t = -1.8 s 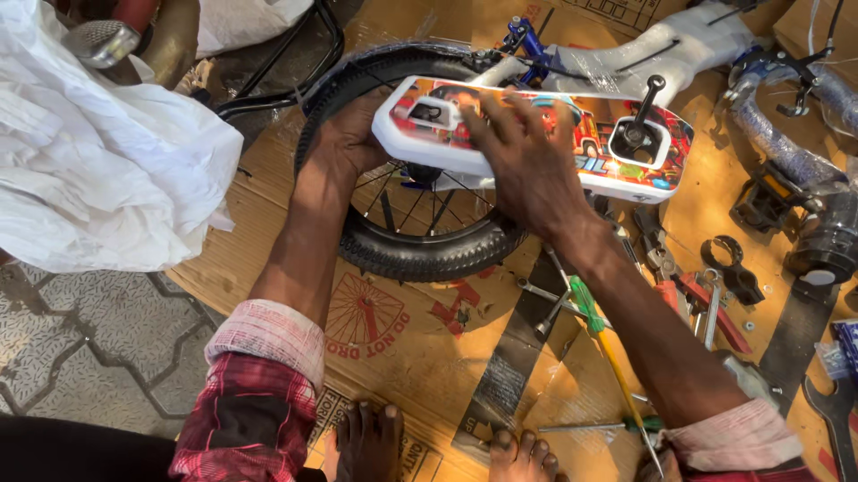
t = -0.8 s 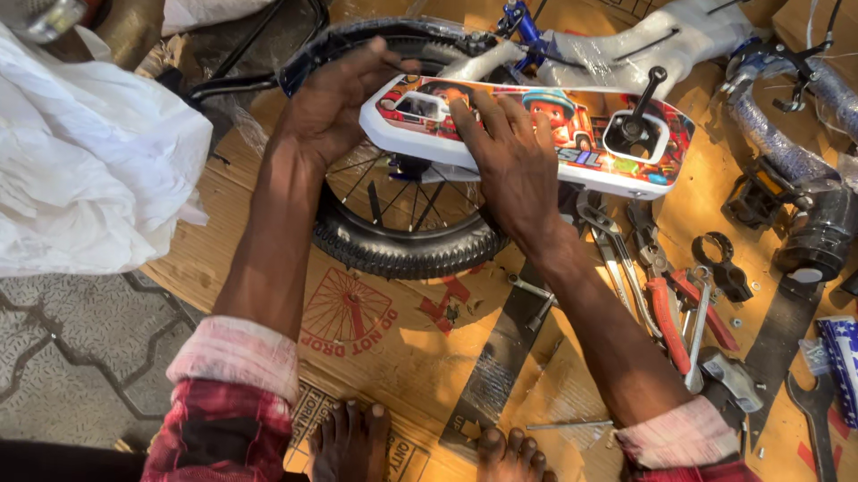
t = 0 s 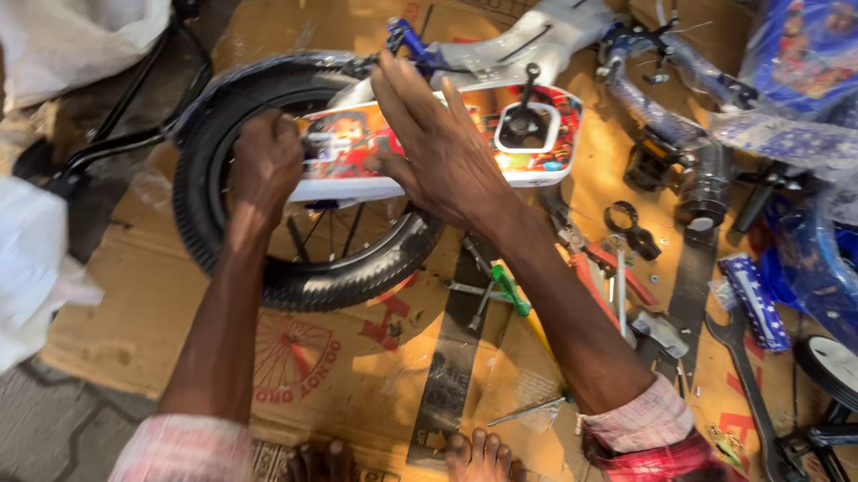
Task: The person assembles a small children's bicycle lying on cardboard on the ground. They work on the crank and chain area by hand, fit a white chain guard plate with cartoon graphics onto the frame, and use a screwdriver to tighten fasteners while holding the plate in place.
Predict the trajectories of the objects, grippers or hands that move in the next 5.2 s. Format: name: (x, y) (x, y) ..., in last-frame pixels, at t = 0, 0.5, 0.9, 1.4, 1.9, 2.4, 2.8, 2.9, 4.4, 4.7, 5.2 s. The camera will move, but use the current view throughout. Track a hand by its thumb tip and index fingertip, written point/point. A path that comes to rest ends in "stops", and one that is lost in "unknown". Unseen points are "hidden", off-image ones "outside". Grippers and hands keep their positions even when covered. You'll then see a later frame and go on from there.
white cartoon chain guard: (409, 145) (411, 149) (414, 145) (418, 144) (428, 147) (418, 147) (428, 146) (424, 148) stops
yellow screwdriver with green handle: (528, 315) (528, 315) (528, 315) (528, 315) (562, 347) (794, 230) (619, 286) (612, 285) stops
left hand: (283, 121)/(292, 134) (281, 112)/(285, 129) (424, 117)/(377, 91) (439, 113)/(391, 99) (463, 119)/(424, 89) (542, 196)/(523, 92) (561, 199)/(534, 84) (556, 198)/(532, 89) (549, 189)/(528, 88) stops
right hand: (375, 167)/(389, 86) (457, 138)/(474, 102) (572, 107)/(559, 120) (576, 95)/(558, 116) (514, 295)/(518, 261) (773, 317)/(782, 294) (633, 349)/(643, 320) (631, 349)/(639, 322) (639, 327)/(635, 309) (633, 319)/(625, 305) (632, 327)/(636, 309)

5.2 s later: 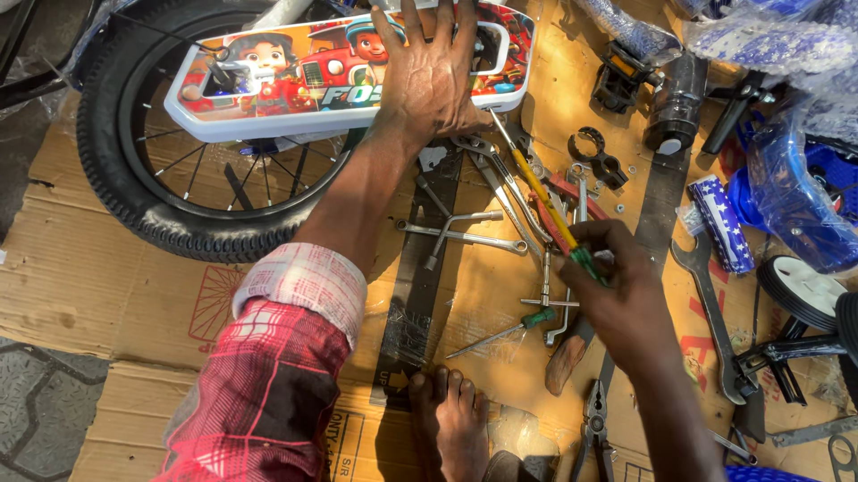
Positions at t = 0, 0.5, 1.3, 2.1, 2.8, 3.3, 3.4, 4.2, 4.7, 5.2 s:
white cartoon chain guard: (349, 74) (351, 74) (348, 76) (357, 76) (348, 82) (351, 104) (349, 106) (343, 78) (332, 112) (334, 104)
blue children's bicycle: (342, 8) (342, 8) (342, 8) outside outside outside outside outside outside outside
yellow screwdriver with green handle: (551, 210) (553, 211) (542, 204) (477, 272) stops
left hand: (498, 117)/outside (497, 118)/outside (498, 122)/(458, 0) outside outside outside outside outside (466, 46)/outside (432, 58)/(441, 41)
right hand: (569, 253)/(577, 235) (578, 257)/(572, 237) (576, 249)/(570, 231) (548, 126)/(550, 110) outside/(496, 25) outside/(475, 18) outside/(482, 18) outside outside outside

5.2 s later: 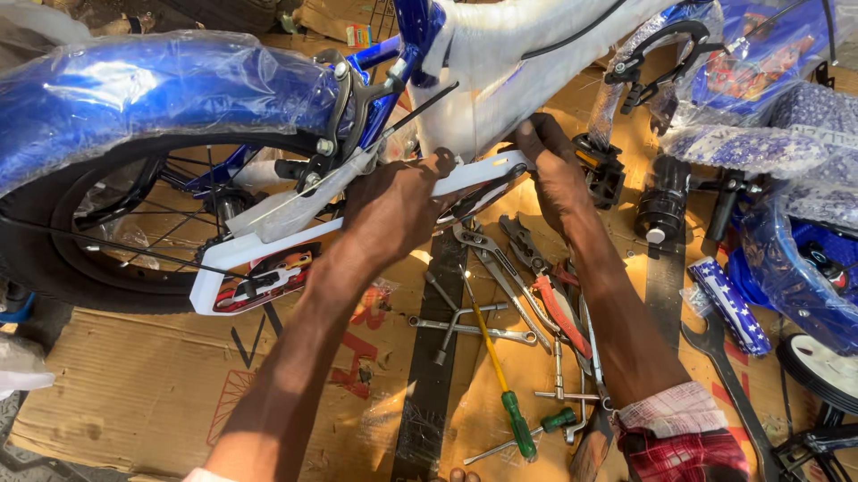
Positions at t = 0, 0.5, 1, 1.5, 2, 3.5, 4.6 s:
flat grey multi-size spanner: (523, 246) (523, 246) (523, 246) (550, 288) (578, 277) (568, 116) (601, 191)
red-handled pliers: (559, 297) (559, 297) (559, 290) (517, 355) stops
left hand: (434, 193)/(441, 178) (434, 206)/(432, 176) (409, 211)/(429, 189) (413, 226)/(428, 186) (397, 216)/(418, 193) (403, 212)/(413, 187) (401, 210)/(403, 200)
right hand: (520, 125)/(511, 118) (539, 247)/(556, 227) (549, 308)/(563, 272) (539, 321)/(543, 304) (557, 266)/(564, 268) (528, 129)/(489, 117) (571, 169)/(557, 146)

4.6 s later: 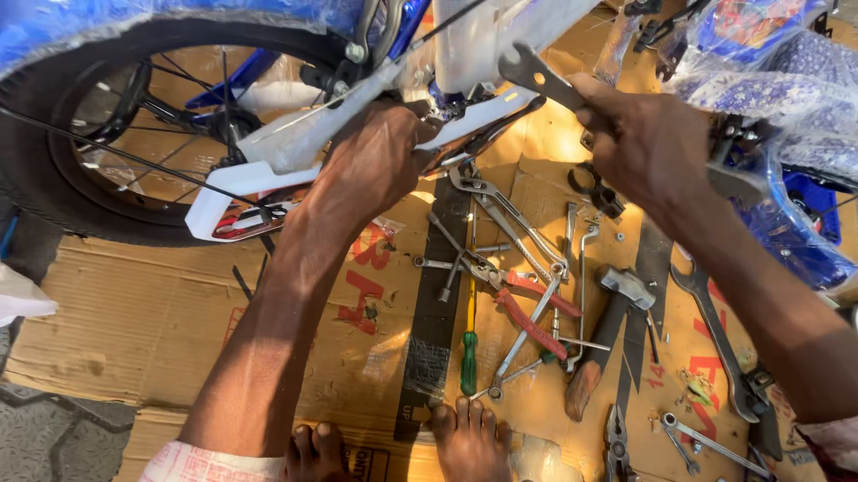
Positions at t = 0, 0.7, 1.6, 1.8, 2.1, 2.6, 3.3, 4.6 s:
white cartoon chain guard: (365, 171) (363, 171) (364, 172) (364, 171) (364, 173) (354, 169) (356, 173) (337, 178)
blue children's bicycle: (391, 56) (398, 55) (399, 56) (399, 58) (398, 60) (391, 55) (391, 64) (368, 68)
flat grey multi-size spanner: (627, 123) (627, 81) (632, 84) (602, 53) (605, 40) (590, 210) (472, 314) (472, 314)
left hand: (418, 144)/(420, 134) (429, 153)/(433, 129) (411, 140)/(430, 132) (411, 139)/(428, 135) (413, 142)/(427, 130) (480, 119)/(463, 90) (472, 92)/(471, 87) (459, 99)/(449, 98)
right hand: (593, 104)/(580, 80) (586, 82)/(564, 67) (580, 83)/(557, 73) (569, 61)/(523, 50) (564, 61)/(512, 51) (570, 184)/(572, 176) (539, 118)/(559, 77) (541, 208)/(551, 195)

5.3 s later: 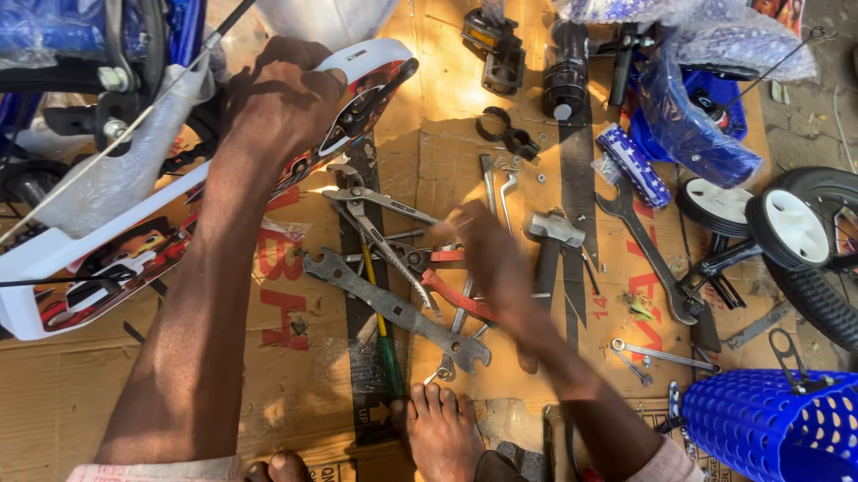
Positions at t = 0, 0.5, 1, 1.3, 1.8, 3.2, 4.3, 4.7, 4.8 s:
white cartoon chain guard: (198, 204) (231, 190) (230, 191) (235, 189) stops
blue children's bicycle: (188, 70) (227, 55) (241, 56) (244, 55) (248, 49) (256, 52) (264, 48) stops
left hand: (329, 68)/(320, 60) (351, 61)/(338, 69) (357, 61)/(349, 69) (356, 61)/(346, 65) (350, 62)/(339, 60) (347, 62)/(334, 53) (351, 58)/(328, 25) (355, 56)/(335, 43) (352, 59)/(335, 48)
right hand: (465, 232)/(459, 225) (568, 203)/(583, 198) (405, 55)/(399, 45) (377, 50)/(368, 37) (368, 49)/(363, 37) (377, 35)/(355, 26) (370, 20)/(353, 33) (375, 26)/(361, 30) (368, 30)/(357, 29)

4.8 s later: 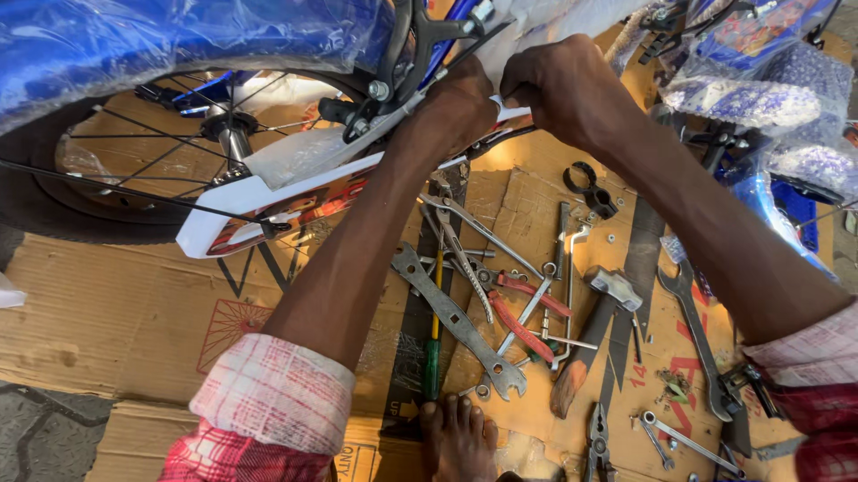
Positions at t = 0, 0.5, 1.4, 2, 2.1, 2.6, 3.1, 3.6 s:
left hand: (483, 104)/(469, 91) (480, 106)/(469, 99) (483, 106)/(472, 92) (478, 89)/(463, 74) (480, 80)/(465, 78) (478, 103)/(468, 95) (479, 105)/(476, 101) (481, 111)/(469, 106)
right hand: (517, 90)/(508, 87) (527, 98)/(502, 91) (523, 101)/(505, 96) (527, 100)/(511, 91) (524, 101)/(513, 97) (515, 92)/(512, 91) (523, 104)/(516, 101) (482, 274)/(472, 269)

